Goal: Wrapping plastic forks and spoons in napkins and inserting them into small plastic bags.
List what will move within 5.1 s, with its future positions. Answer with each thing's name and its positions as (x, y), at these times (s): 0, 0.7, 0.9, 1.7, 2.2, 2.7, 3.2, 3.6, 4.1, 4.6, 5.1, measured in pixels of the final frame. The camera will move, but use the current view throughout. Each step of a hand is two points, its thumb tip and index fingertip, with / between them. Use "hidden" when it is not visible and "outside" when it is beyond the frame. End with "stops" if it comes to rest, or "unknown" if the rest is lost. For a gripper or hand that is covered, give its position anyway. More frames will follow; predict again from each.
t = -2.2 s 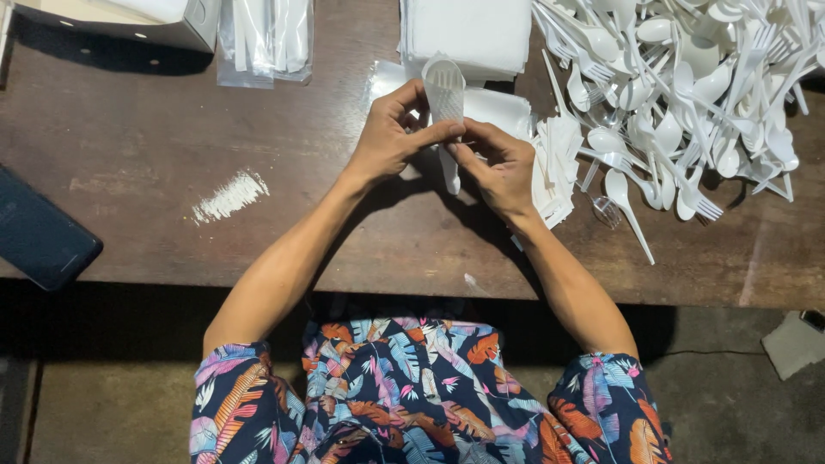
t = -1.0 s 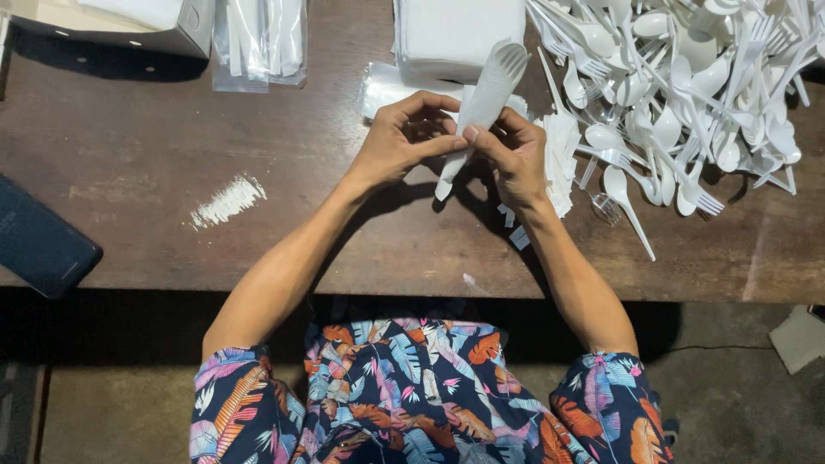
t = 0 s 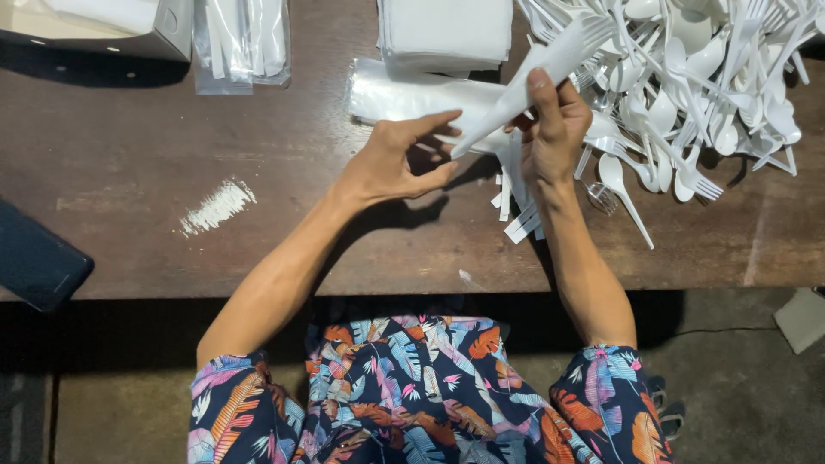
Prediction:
napkin-wrapped plastic fork and spoon: (528, 85) (474, 113) (472, 114) (465, 124) (516, 94) (481, 115) (537, 88) (541, 89) (542, 88) (497, 116) (494, 108)
small clear plastic bag: hidden hidden hidden hidden hidden hidden hidden (436, 108) (429, 111) (435, 84) (429, 83)
left hand: (455, 163)/(462, 120) (457, 133)/(459, 120) (455, 131)/(453, 121) (459, 139)/(453, 113) (459, 157)/(465, 146) (453, 138)/(459, 126) (451, 146)/(452, 137) (442, 137)/(450, 121) (446, 124)/(433, 115) (437, 88)/(430, 89) (429, 88)/(420, 83)
right hand: (532, 83)/(524, 84) (466, 111)/(473, 119) (464, 113)/(470, 118) (458, 114)/(462, 123) (524, 79)/(519, 88) (489, 96)/(487, 108) (551, 66)/(543, 76) (549, 62)/(546, 71) (550, 62)/(548, 67) (502, 102)/(491, 90) (494, 95)/(491, 95)

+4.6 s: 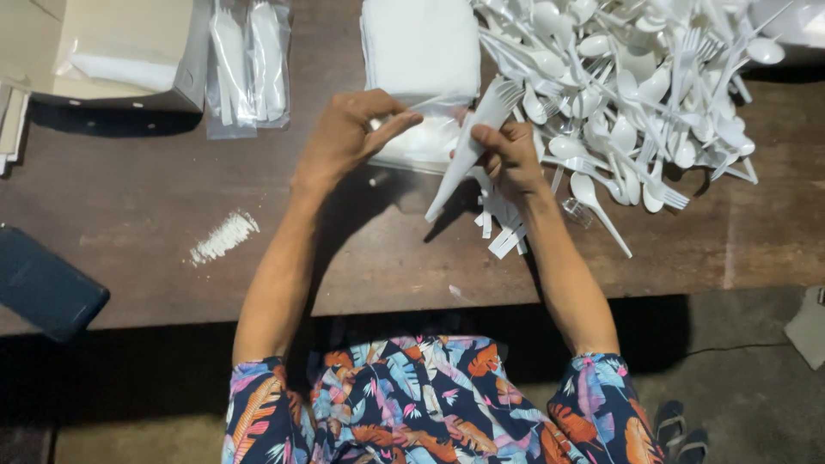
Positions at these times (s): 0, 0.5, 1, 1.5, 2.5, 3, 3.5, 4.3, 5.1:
napkin-wrapped plastic fork and spoon: (474, 144) (471, 137) (466, 140) (484, 130) (479, 135) (462, 147) (468, 139) (540, 91) (491, 110)
left hand: (417, 122)/(411, 123) (409, 122)/(402, 119) (425, 143)/(408, 121) (411, 121)/(405, 116) (408, 118)/(407, 107) (412, 127)/(406, 117) (418, 132)/(410, 126) (411, 125)/(401, 116) (429, 131)/(417, 127)
right hand: (476, 131)/(467, 122) (469, 126)/(468, 127) (462, 133)/(459, 135) (483, 122)/(481, 121) (476, 133)/(471, 128) (455, 153)/(451, 151) (466, 138)/(463, 138) (571, 84)/(559, 76) (505, 102)/(502, 116)

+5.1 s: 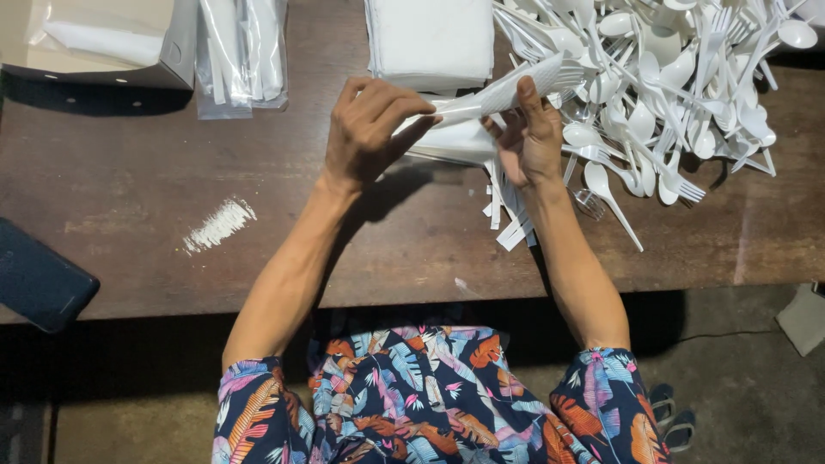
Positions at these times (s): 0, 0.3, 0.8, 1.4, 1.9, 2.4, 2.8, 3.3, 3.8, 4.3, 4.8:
napkin-wrapped plastic fork and spoon: (505, 94) (490, 100) (485, 112) (474, 114) (464, 111) (451, 123) (434, 126) (431, 125) (426, 126) (427, 135) (429, 139)
small clear plastic bag: (419, 113) (420, 118) (430, 142) (425, 137) (424, 136) (425, 137) (418, 134) (417, 133) (417, 133) (419, 141) (421, 144)
left hand: (439, 117)/(426, 112) (448, 127)/(434, 111) (446, 152)/(436, 125) (438, 137)/(434, 109) (438, 147)/(438, 112) (439, 146)/(440, 106) (440, 141)/(437, 100) (443, 143)/(438, 101) (441, 144)/(436, 102) (444, 148)/(440, 103) (447, 157)/(447, 113)
right hand: (521, 86)/(516, 101) (508, 93)/(482, 92) (499, 94)/(498, 96) (491, 101)/(489, 101) (515, 94)/(507, 97) (494, 101)/(494, 100) (475, 110)/(484, 95) (466, 115)/(483, 99) (469, 112)/(471, 104) (469, 119)/(466, 117) (469, 116)/(464, 120)

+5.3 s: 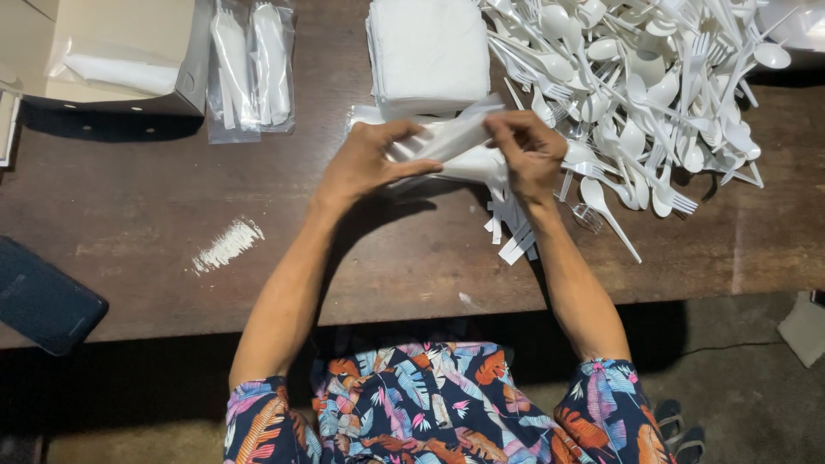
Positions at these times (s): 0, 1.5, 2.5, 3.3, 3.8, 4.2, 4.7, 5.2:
napkin-wrapped plastic fork and spoon: (440, 146) (455, 132) (468, 137) (458, 124) (439, 140) (431, 141) (455, 141) (466, 138)
small clear plastic bag: (434, 146) (452, 122) (461, 129) (456, 115) (436, 128) (426, 130) (450, 133) (463, 132)
paper-wrapped toothpick: hidden hidden hidden (523, 150) (544, 110) (521, 129) (535, 108) (514, 97)
left hand: (437, 169)/(431, 139) (421, 126)/(415, 114) (443, 152)/(430, 115) (431, 138)/(416, 108) (409, 150)/(404, 110) (403, 149)/(397, 110) (423, 154)/(418, 121) (433, 154)/(426, 125)
right hand: (487, 121)/(491, 122) (530, 103)/(532, 102) (508, 111)/(513, 109) (521, 165)/(526, 144) (549, 120)/(546, 119) (529, 131)/(530, 125) (524, 109)/(531, 100) (536, 106)/(540, 101)

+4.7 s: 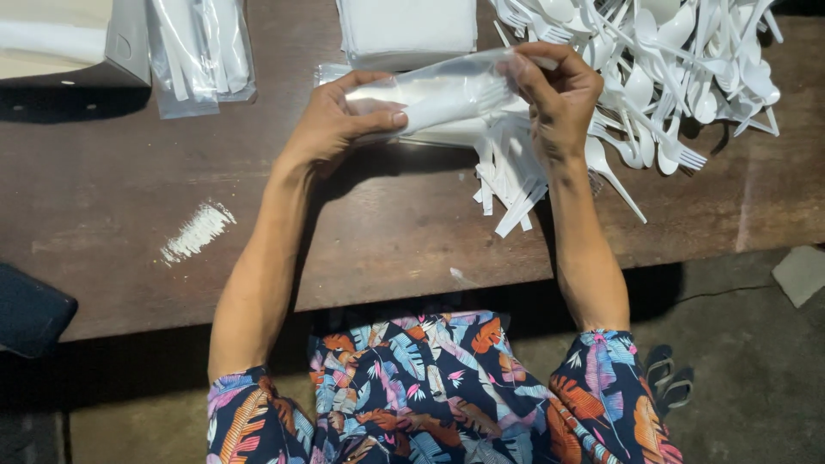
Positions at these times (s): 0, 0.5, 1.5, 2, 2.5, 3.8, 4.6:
napkin-wrapped plastic fork and spoon: (438, 104) (451, 100) (468, 93) (456, 92) (452, 95) (464, 82) (379, 27)
small clear plastic bag: (432, 95) (447, 92) (464, 86) (451, 88) (444, 90) (455, 79) (367, 39)
paper-wrapped toothpick: (528, 61) (504, 48) hidden hidden hidden (430, 112) (357, 61)
left hand: (402, 122)/(395, 82) (414, 121)/(405, 86) (448, 129)/(425, 109) (445, 126)/(442, 116) (438, 114)/(438, 99) (446, 149)/(445, 134) (386, 91)/(380, 81)
right hand: (516, 62)/(524, 51) (530, 58)/(534, 51) (492, 47)/(520, 12) (441, 48)/(457, 2) (450, 59)/(452, 39) (487, 24)/outside (391, 114)/(386, 73)

